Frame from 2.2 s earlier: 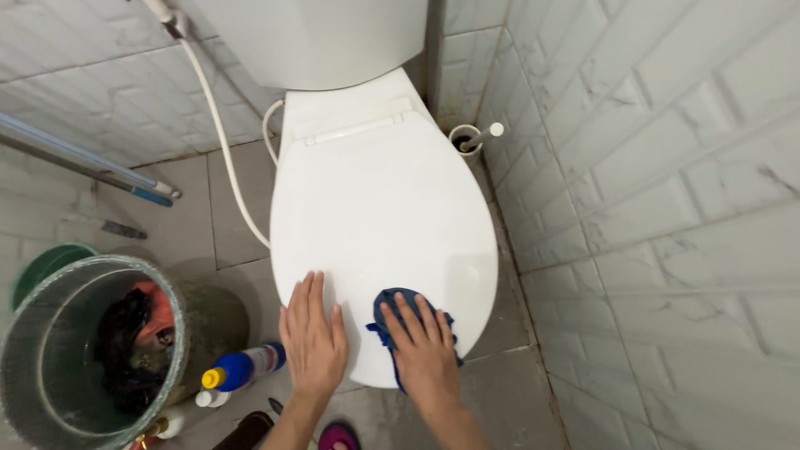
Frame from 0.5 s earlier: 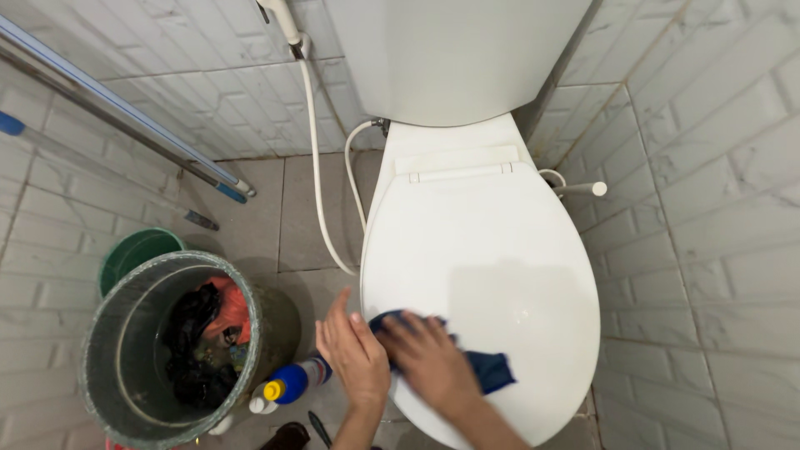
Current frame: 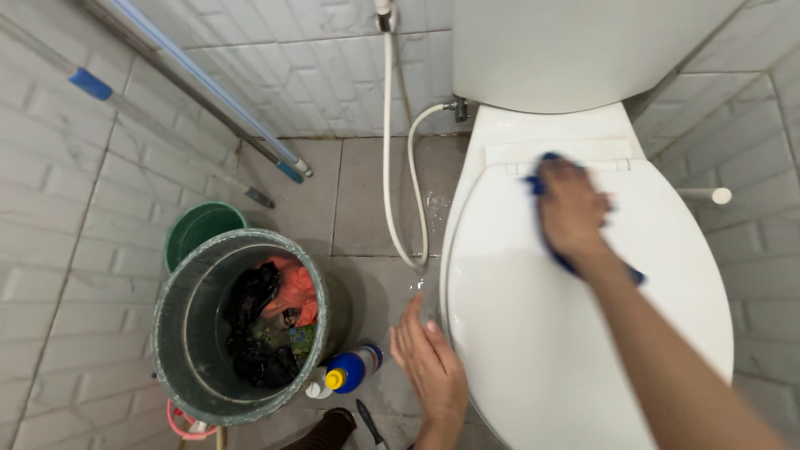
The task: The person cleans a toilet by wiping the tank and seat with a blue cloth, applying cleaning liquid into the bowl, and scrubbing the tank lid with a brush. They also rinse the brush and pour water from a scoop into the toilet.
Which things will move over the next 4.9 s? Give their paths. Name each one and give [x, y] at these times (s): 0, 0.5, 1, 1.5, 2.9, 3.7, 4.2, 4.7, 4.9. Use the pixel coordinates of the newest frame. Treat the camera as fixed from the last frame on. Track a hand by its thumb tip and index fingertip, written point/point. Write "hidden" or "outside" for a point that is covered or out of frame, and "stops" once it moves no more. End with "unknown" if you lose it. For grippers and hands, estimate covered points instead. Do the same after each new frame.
blue cloth: [562, 225] outside [586, 396] [731, 412] [674, 405] outside outside outside outside
white toilet lid: [585, 306] [585, 306] [585, 306] [585, 306] [585, 306] [609, 319] [647, 193] [617, 55] [600, 58]
left hand: [428, 321]/[419, 296] [437, 346]/[424, 315] [474, 373]/[454, 340] outside/[596, 370] outside/[637, 392] outside [758, 278]/outside outside outside
right hand: [544, 203]/[545, 166] outside [533, 375]/[520, 345] [751, 387]/[748, 353] [691, 374]/[677, 344] outside outside outside outside

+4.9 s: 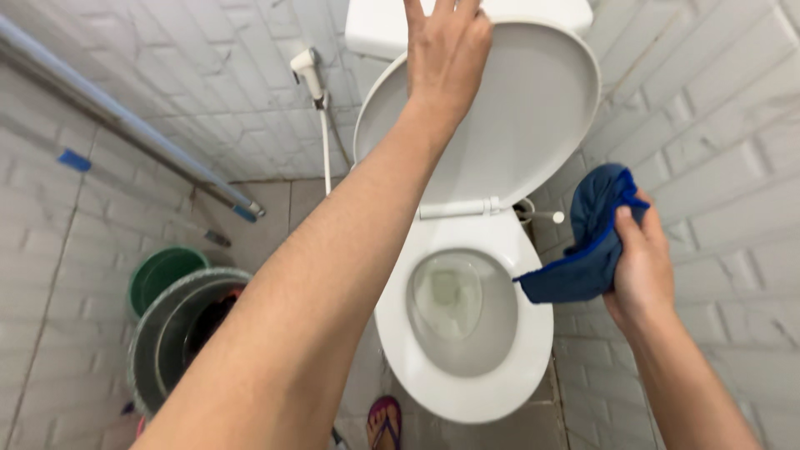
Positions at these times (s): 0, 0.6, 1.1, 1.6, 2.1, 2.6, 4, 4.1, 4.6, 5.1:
blue cloth: [590, 244] [472, 260] [403, 281] [379, 271] [538, 383] [480, 395] [441, 237] [398, 240] [476, 247] [371, 333]
white toilet lid: [488, 115] [468, 126] stops
left hand: [472, 30]/[474, 36] [411, 154]/[413, 114] [355, 327]/[344, 306] [354, 354]/[346, 335] [380, 371]/[375, 353] [431, 370]/[423, 351] [414, 289]/[406, 274] [402, 292]/[395, 276] [365, 313]/[356, 299] [317, 348]/[308, 333]
right hand: [625, 209]/[619, 184] [492, 236]/[473, 230] [407, 278]/[405, 256] [382, 270]/[379, 244] [538, 382]/[532, 347] [489, 416]/[472, 382] [456, 218]/[457, 223] [405, 241]/[405, 216] [475, 225]/[494, 204] [373, 338]/[351, 316]

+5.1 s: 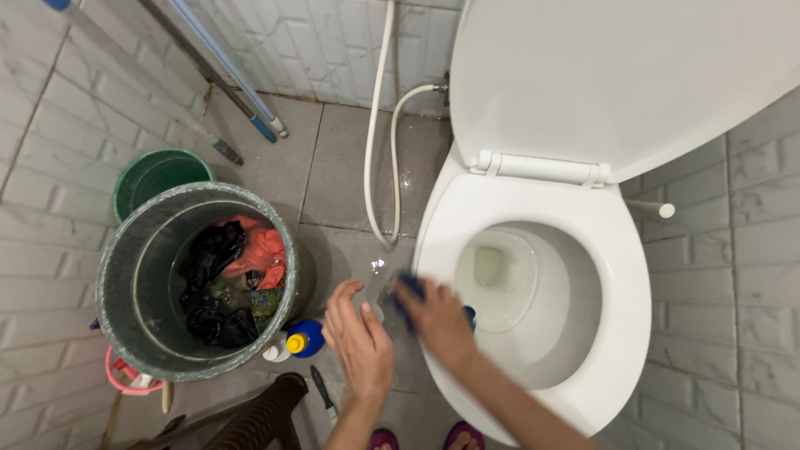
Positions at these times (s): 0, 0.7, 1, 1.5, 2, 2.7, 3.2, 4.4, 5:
blue cloth: [419, 300] [584, 404] [494, 397] [628, 447] [596, 399] [672, 293] [607, 282] outside outside
left hand: [366, 305]/[357, 284] [393, 347]/[386, 324] [448, 368]/[441, 344] [463, 378]/[456, 350] [482, 334]/[477, 305] [693, 283]/[661, 281] [581, 270]/[564, 274] outside [171, 430]/[184, 424]
right hand: [420, 306]/[399, 274] [579, 409]/[598, 373] [501, 399]/[522, 382] [645, 428]/[666, 404] [628, 373]/[646, 348] [754, 264]/[703, 259] [661, 246]/[620, 255] outside [299, 371]/[306, 348]

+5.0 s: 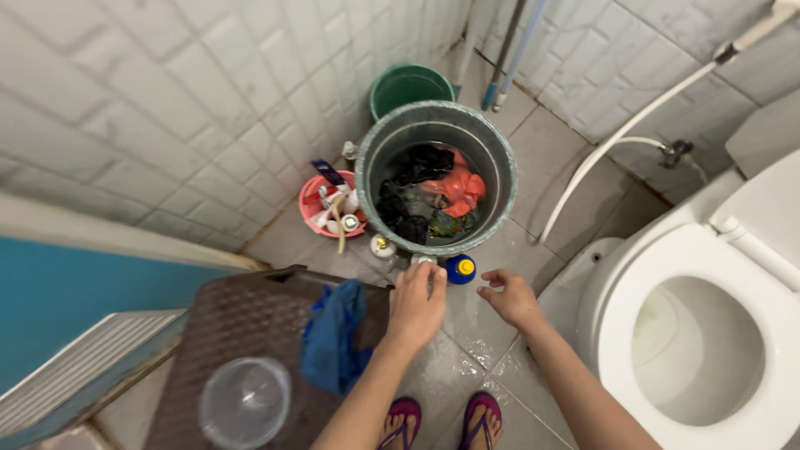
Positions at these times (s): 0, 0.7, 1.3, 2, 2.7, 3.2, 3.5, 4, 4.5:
blue cleaner bottle: [460, 269] [461, 260] [619, 357] outside outside outside outside outside outside
yellow bottle cap: [465, 266] [464, 261] [654, 305] [795, 326] outside outside outside outside outside
left hand: [442, 273]/[438, 276] [462, 268]/[466, 249] [699, 316]/[667, 296] outside outside outside outside outside outside
right hand: [481, 291]/[487, 277] [456, 279]/[468, 246] [593, 335]/[633, 308] outside outside outside outside outside outside

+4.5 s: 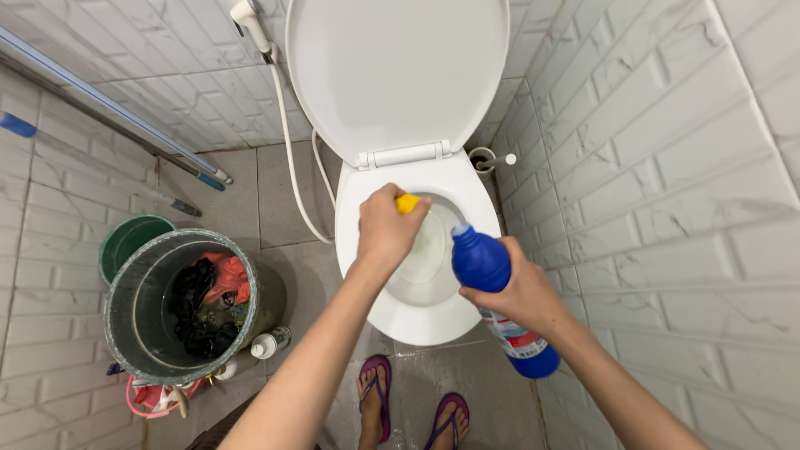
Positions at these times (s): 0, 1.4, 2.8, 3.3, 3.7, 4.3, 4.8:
blue cleaner bottle: [502, 302] [425, 261] [431, 316] [307, 342] [198, 376] [193, 388] [204, 374]
yellow bottle cap: [408, 204] [359, 209] [366, 265] [225, 316] [136, 358] [153, 373] [169, 370]
left hand: [426, 203]/[404, 206] [376, 217]/[366, 206] [392, 250]/[378, 245] [262, 305]/[284, 274] [191, 337]/[153, 333] [194, 368]/[146, 348] [198, 370]/[182, 355]
right hand: [462, 294]/[488, 251] [453, 250]/[429, 263] [405, 311]/[426, 260] [290, 348]/[299, 284] [207, 380]/[212, 320] [210, 389]/[220, 330] [227, 382]/[226, 329]

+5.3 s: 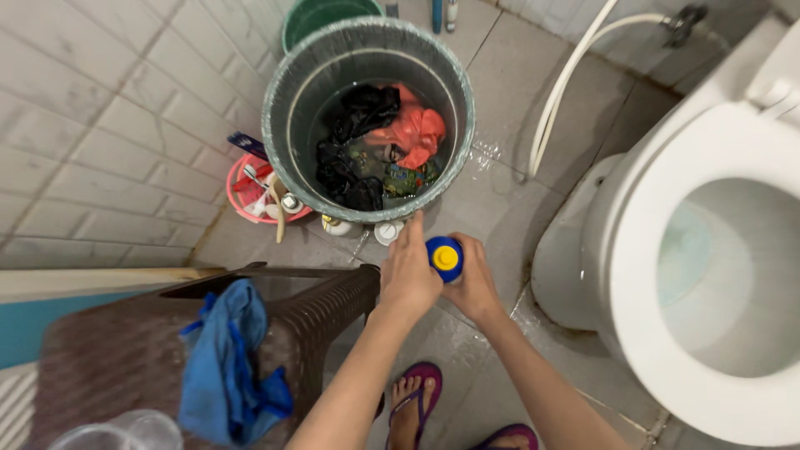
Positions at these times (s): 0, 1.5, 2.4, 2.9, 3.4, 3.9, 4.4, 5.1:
white toilet lid: [782, 63] [782, 63] [782, 63] [782, 63] [782, 63] [782, 63] [782, 63] outside
blue cleaner bottle: [442, 260] [512, 318] [512, 318] hidden hidden hidden hidden hidden
yellow bottle cap: [445, 257] [512, 325] [512, 325] hidden hidden hidden hidden hidden
left hand: [431, 272]/[414, 210] outside outside unknown
right hand: [433, 279]/[453, 232] outside outside unknown

